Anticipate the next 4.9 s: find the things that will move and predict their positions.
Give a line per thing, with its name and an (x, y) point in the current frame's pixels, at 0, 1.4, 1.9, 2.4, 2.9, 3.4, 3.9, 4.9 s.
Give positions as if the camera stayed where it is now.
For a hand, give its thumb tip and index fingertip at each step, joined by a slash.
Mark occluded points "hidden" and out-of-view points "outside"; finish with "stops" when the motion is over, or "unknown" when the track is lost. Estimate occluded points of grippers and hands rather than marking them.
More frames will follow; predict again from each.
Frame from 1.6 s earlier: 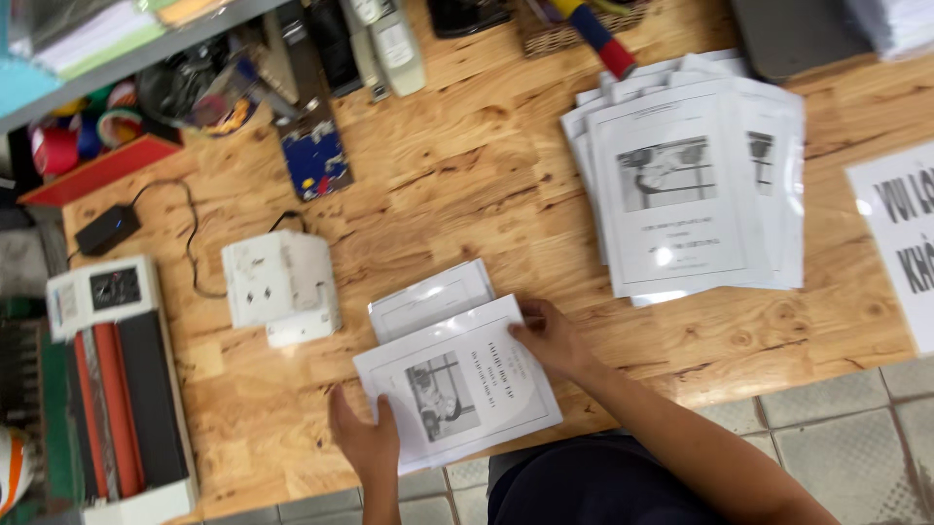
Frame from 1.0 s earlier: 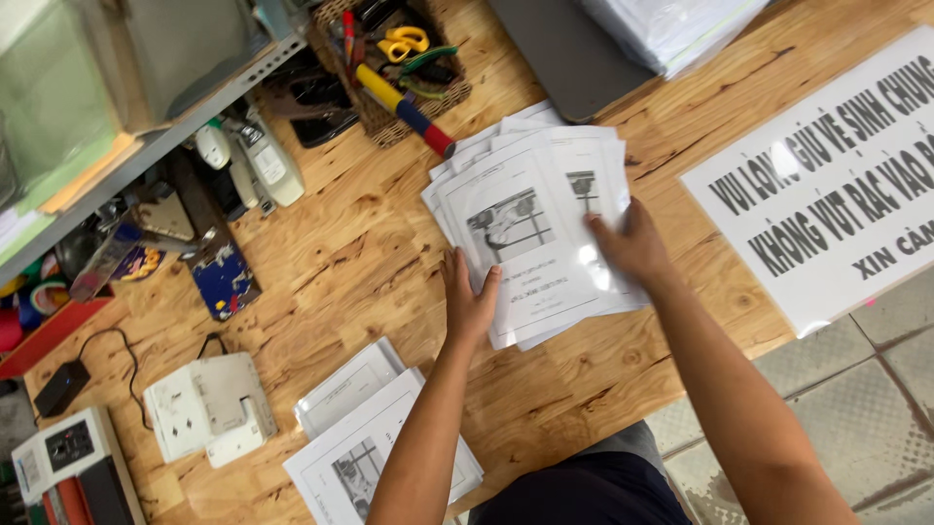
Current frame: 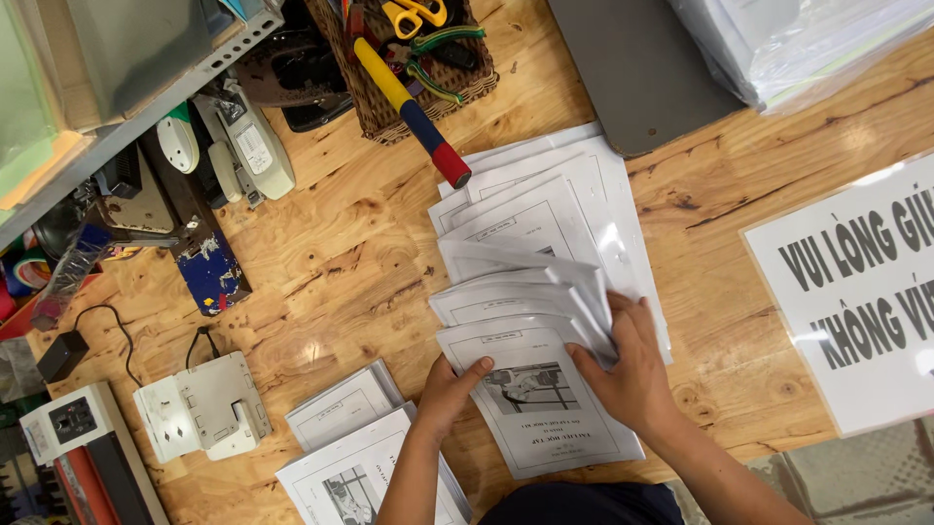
bunch of white printed booklets: (536, 376) (526, 366) (533, 364) (546, 382) outside outside outside (343, 510)
left hand: (491, 359)/(482, 347) (477, 353)/(476, 343) (479, 346)/(469, 338) (494, 352)/(480, 337) outside/(455, 471) outside/(465, 482) outside (400, 509)/(380, 489)
right hand: (572, 348)/(593, 311) (549, 336)/(560, 314) (552, 304)/(605, 243) (554, 303)/(605, 245) outside outside/(589, 492) outside (615, 306)/(653, 284)

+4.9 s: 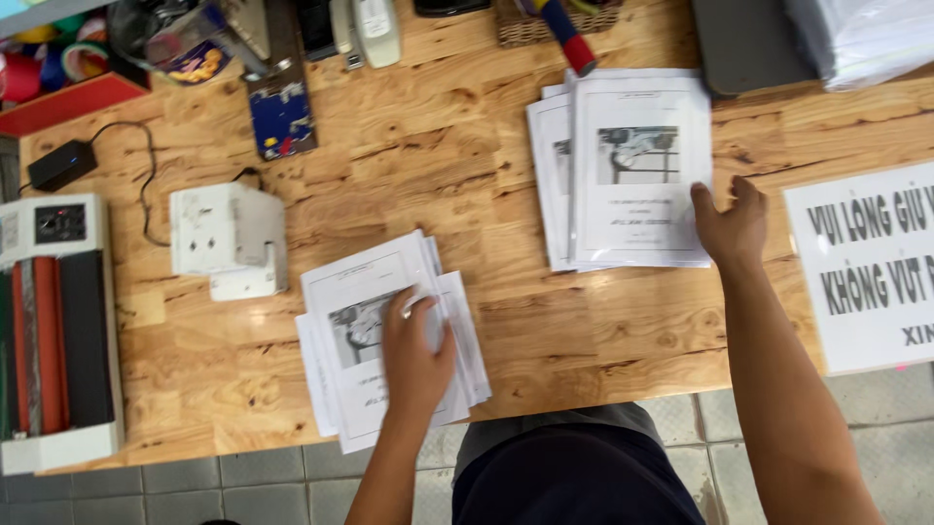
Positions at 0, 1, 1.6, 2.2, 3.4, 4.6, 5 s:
bunch of white printed booklets: (379, 335) (388, 312) stops
bunch of white printed booklets: (639, 168) (569, 196) (569, 194) (576, 189) (602, 199) (677, 330) (697, 380)
left hand: (453, 326)/(436, 304) (539, 202)/(533, 198) (535, 207)/(531, 199) (532, 206)/(530, 199) (573, 204)/(547, 186) (632, 372)/(605, 329) (605, 344)/(600, 323)
right hand: (688, 185)/(723, 175) (649, 171)/(679, 143) (660, 159)/(671, 142) (689, 116)/(694, 116) (655, 169)/(691, 144) (699, 347)/(694, 321) (697, 360)/(711, 334)

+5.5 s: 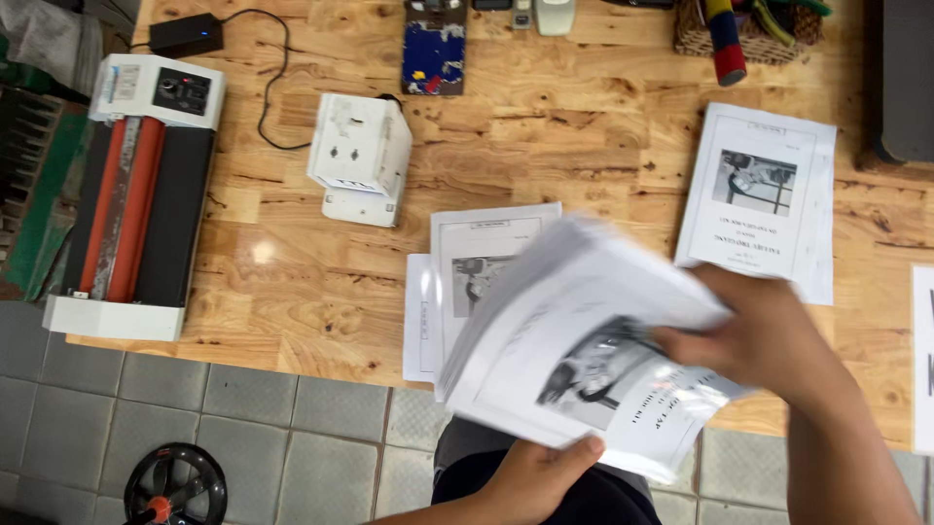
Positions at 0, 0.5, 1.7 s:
bunch of white printed booklets: (591, 357) (502, 337) (518, 327)
bunch of white printed booklets: (759, 197) (759, 197) (778, 241)
left hand: (599, 433)/(604, 407) (514, 390)/(527, 393) (733, 281)/(688, 267)
right hand: (657, 344)/(667, 293) (482, 305)/(464, 249) (814, 294)/(855, 270)

